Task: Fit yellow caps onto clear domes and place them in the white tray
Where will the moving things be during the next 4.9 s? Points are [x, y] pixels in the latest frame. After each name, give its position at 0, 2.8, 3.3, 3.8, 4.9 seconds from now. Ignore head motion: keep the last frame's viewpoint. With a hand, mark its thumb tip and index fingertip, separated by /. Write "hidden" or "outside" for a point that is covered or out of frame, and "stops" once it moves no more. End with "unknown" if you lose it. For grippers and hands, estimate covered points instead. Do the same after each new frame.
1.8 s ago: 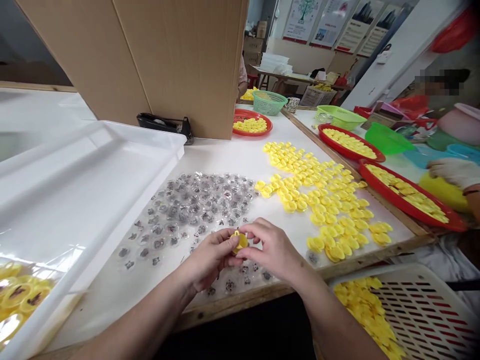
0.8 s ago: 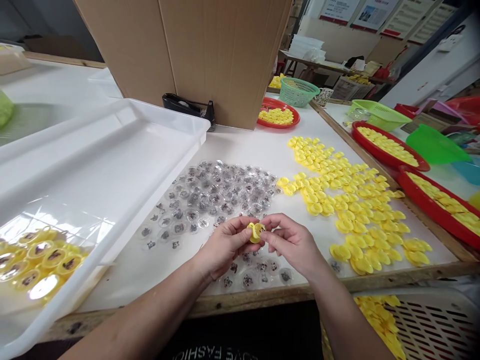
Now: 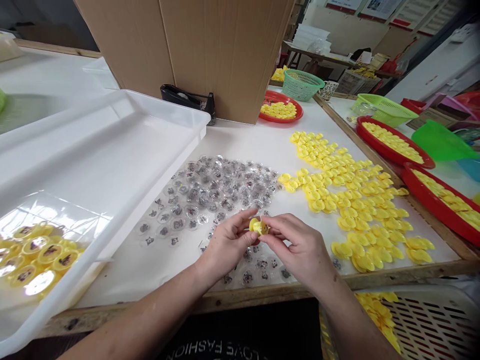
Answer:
yellow plastic cap: [257, 227] [15, 230] hidden hidden hidden
clear dome with printed picture: [263, 228] [15, 230] hidden hidden hidden
yellow plastic cap: [341, 250] [341, 250] [341, 250] [350, 251] [235, 207]
left hand: [264, 233]/[261, 213] [18, 224]/[45, 210] [59, 220]/[65, 216] unknown

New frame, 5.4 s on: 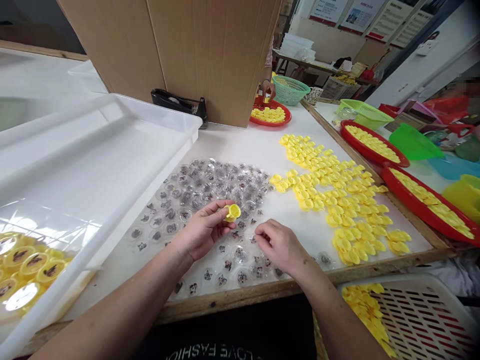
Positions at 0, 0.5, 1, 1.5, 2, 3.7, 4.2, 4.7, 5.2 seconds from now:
yellow plastic cap: [233, 212] [235, 213] [235, 215] [239, 224] [236, 229] outside hidden hidden hidden
clear dome with printed picture: [254, 239] [256, 240] [261, 235] [246, 224] [244, 228] outside hidden hidden hidden
yellow plastic cap: hidden hidden hidden hidden hidden hidden hidden [311, 200] [248, 239]
left hand: [229, 210]/[233, 204] [228, 209]/[235, 204] [229, 209]/[236, 205] [240, 216]/[245, 218] [243, 220]/[245, 221] outside outside [182, 241]/[188, 227] [248, 225]/[255, 231]
right hand: [260, 238]/[257, 237] [257, 245]/[254, 238] [257, 238]/[254, 229] [249, 229]/[242, 220] [249, 231]/[239, 224] unknown

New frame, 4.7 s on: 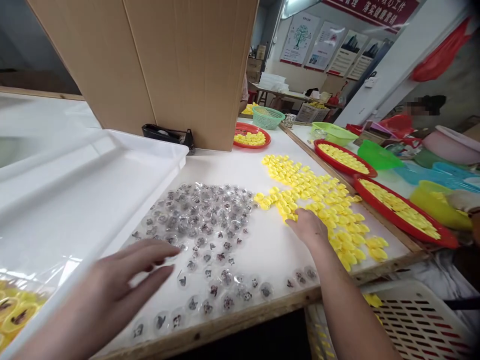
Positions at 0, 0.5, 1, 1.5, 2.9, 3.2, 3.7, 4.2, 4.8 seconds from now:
yellow plastic cap: [292, 215] [229, 259] [215, 242] [217, 243] [219, 250] [220, 251] [218, 250] [220, 249] [218, 252]
clear dome with printed picture: hidden hidden [248, 234] [247, 240] [223, 248] stops
left hand: [162, 268]/[169, 253] [229, 245]/[237, 250] [211, 236]/[218, 233] [213, 239]/[217, 231] [218, 244]/[224, 240] [218, 245]/[223, 239] [216, 247]/[222, 238] [216, 247]/[222, 237] [218, 247]/[224, 241]
right hand: [290, 219]/[293, 216] [237, 265]/[231, 253] [247, 238]/[246, 234] [251, 242]/[246, 239] [225, 252]/[217, 242] [228, 253]/[220, 244] [227, 254]/[218, 245] [227, 255]/[221, 246] [224, 257]/[218, 249]

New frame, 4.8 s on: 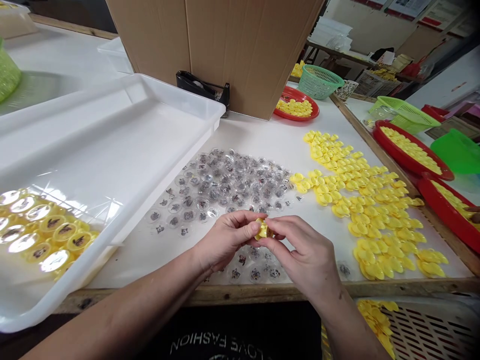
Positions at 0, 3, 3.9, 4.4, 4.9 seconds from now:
clear dome with printed picture: hidden [315, 239] hidden hidden [362, 261]
left hand: [263, 223]/[265, 218] [246, 240]/[246, 223] [260, 237]/[260, 233] [261, 237]/[260, 232] [263, 239]/[262, 236]
right hand: [266, 235]/[262, 226] [312, 242]/[312, 238] [364, 261]/[360, 252] [384, 262]/[378, 253] [359, 260]/[359, 254]

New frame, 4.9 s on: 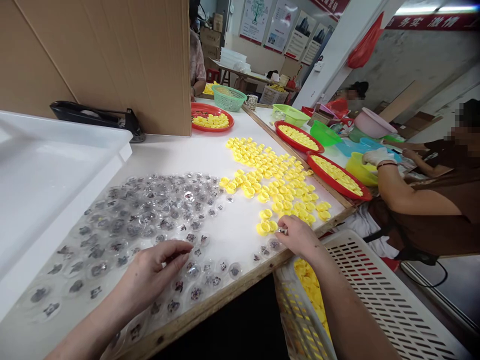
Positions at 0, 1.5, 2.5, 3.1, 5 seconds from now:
yellow plastic cap: [263, 228] [183, 246] [191, 239] [186, 242] hidden
clear dome with printed picture: [283, 231] hidden [185, 239] [178, 245] outside
left hand: [187, 255]/[192, 251] [169, 236]/[182, 240] [177, 243]/[183, 227] [183, 245]/[184, 229] outside
right hand: [281, 232]/[280, 227] [191, 242]/[173, 245] [186, 245]/[180, 235] [186, 244]/[172, 241] unknown

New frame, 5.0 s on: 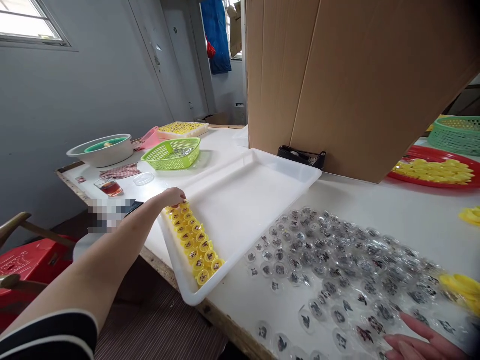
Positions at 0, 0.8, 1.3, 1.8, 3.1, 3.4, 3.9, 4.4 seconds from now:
yellow plastic cap: outside outside outside [376, 303] [413, 346] [414, 348] [409, 346] [419, 348]
clear dome with printed picture: hidden hidden hidden [409, 348] [424, 353] [423, 354] [415, 354] [418, 351]

